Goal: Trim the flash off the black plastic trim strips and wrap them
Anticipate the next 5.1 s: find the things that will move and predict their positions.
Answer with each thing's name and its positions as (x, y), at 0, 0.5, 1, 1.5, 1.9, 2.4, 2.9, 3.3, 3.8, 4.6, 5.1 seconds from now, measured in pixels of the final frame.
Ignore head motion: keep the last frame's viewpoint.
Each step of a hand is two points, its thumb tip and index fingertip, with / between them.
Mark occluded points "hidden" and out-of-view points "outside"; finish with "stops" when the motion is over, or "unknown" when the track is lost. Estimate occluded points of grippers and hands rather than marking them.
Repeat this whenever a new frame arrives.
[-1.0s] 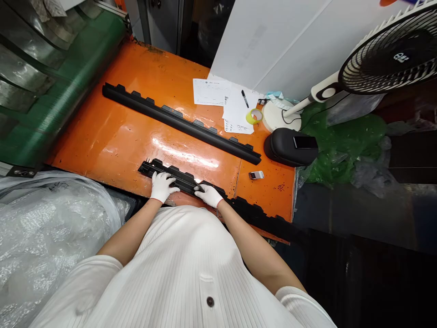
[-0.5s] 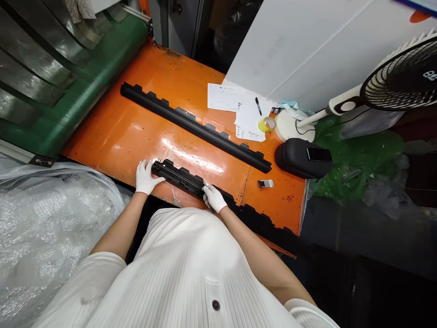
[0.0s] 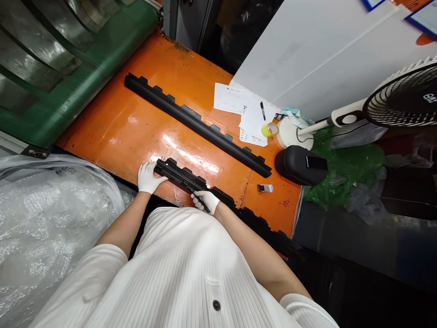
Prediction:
black plastic trim strip: (229, 206) (226, 204) (223, 207) (224, 204) (224, 204) (225, 204) (223, 202) (212, 197) (193, 187) (178, 180) (206, 195)
thin black trimming knife: (201, 201) (198, 199) (200, 196) (192, 193) (192, 192) (192, 192) (199, 190) (192, 177) (163, 180) (156, 177) (192, 186)
left hand: (167, 176)/(157, 163) (166, 176)/(157, 163) (166, 176)/(157, 163) (166, 176)/(157, 163) (166, 176)/(157, 163) (166, 176)/(156, 163) (165, 176)/(156, 163) (164, 177)/(152, 161) (151, 172)/(151, 171) (149, 173)/(150, 171) (149, 165)/(151, 168)
right hand: (193, 190)/(192, 195) (190, 190)/(189, 194) (191, 187)/(187, 192) (192, 195)/(189, 188) (191, 194)/(189, 188) (192, 194)/(189, 188) (196, 191)/(193, 189) (188, 177)/(186, 181) (157, 172)/(156, 175) (148, 170)/(147, 174) (185, 175)/(186, 179)

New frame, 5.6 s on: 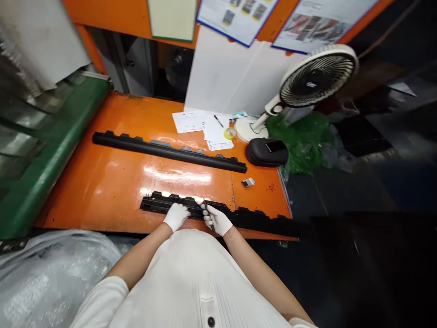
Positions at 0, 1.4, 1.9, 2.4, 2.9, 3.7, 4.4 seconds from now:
black plastic trim strip: (217, 211) (176, 202) (173, 200) stops
black plastic trim strip: (169, 152) (169, 152) (169, 150) (175, 157) (180, 174) stops
thin black trimming knife: (208, 216) (275, 218) (268, 179) (291, 185) (290, 199) hidden hidden
small silver and black stamp: (248, 182) (248, 182) (258, 185) (269, 187) stops
left hand: (188, 216)/(189, 218) (234, 223)/(232, 206) (233, 164)/(231, 149) (243, 167)/(239, 162) (242, 197)/(241, 192) (239, 209)/(237, 194) (240, 211)/(237, 195)
right hand: (205, 205)/(203, 207) (279, 220)/(270, 217) (264, 178)/(265, 175) (288, 184)/(285, 182) (288, 197)/(284, 194) (280, 209)/(275, 212) (280, 211)/(275, 213)

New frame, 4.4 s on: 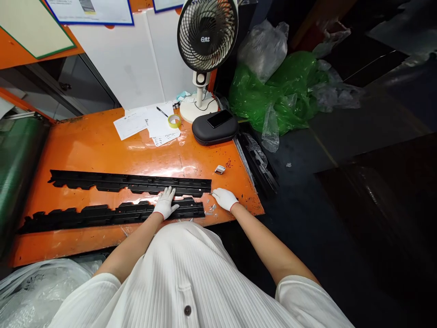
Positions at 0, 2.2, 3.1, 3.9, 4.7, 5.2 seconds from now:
black plastic trim strip: (114, 215) (161, 218) (99, 235) (81, 230) stops
black plastic trim strip: (131, 183) (131, 183) (134, 187) (137, 203) (118, 206) (172, 205)
left hand: (177, 205)/(174, 189) (64, 205)/(61, 201) (129, 232)/(131, 221) (113, 209)/(117, 204) (122, 207)/(125, 202) (108, 212)/(100, 209)
right hand: (213, 194)/(213, 196) (249, 228)/(247, 224) (171, 189)/(173, 189) (162, 214)/(155, 205) (216, 208)/(215, 193) unknown

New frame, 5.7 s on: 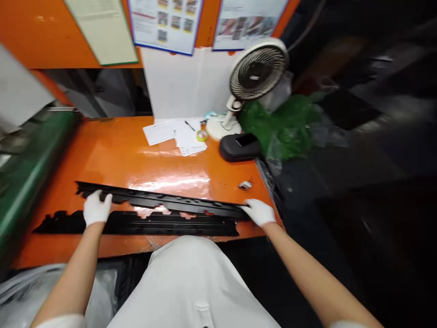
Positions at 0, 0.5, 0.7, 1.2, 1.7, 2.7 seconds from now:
black plastic trim strip: (137, 223) (137, 223) (151, 223) (144, 216) (140, 215) (153, 230)
black plastic trim strip: (164, 201) (153, 192) (153, 192) (153, 192) (153, 192) (156, 195)
small silver and black stamp: (245, 185) (244, 185) (242, 185) (205, 198) (207, 207) hidden
right hand: (244, 207)/(244, 210) (247, 186)/(248, 182) (245, 185)/(240, 185) (207, 198)/(206, 201) (208, 208)/(206, 211) (214, 189)/(216, 182)

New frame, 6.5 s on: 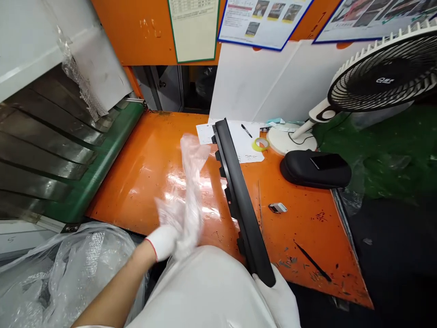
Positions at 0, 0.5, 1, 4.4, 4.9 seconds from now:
black plastic trim strip: hidden (255, 201) (265, 217) outside outside
black plastic trim strip: hidden (259, 202) (269, 218) outside outside
bubble wrap sleeve: hidden (162, 184) (165, 171) (259, 299) (258, 280)

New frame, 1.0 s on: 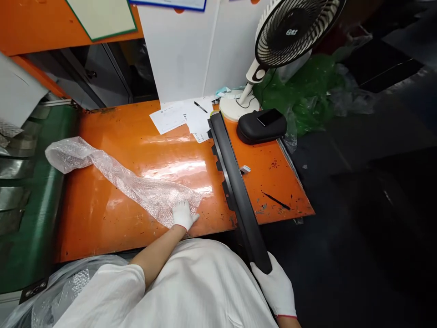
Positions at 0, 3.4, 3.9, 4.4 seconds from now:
black plastic trim strip: (234, 187) (295, 281) (292, 275) (316, 290)
black plastic trim strip: (238, 187) (296, 276) (294, 270) (319, 286)
bubble wrap sleeve: (126, 180) (246, 263) (241, 248) (259, 263)
left hand: (193, 209)/(187, 206) (344, 290)/(334, 284) (326, 296)/(314, 281) (363, 309)/(344, 291)
right hand: (254, 260)/(255, 251) outside/(352, 305) unknown

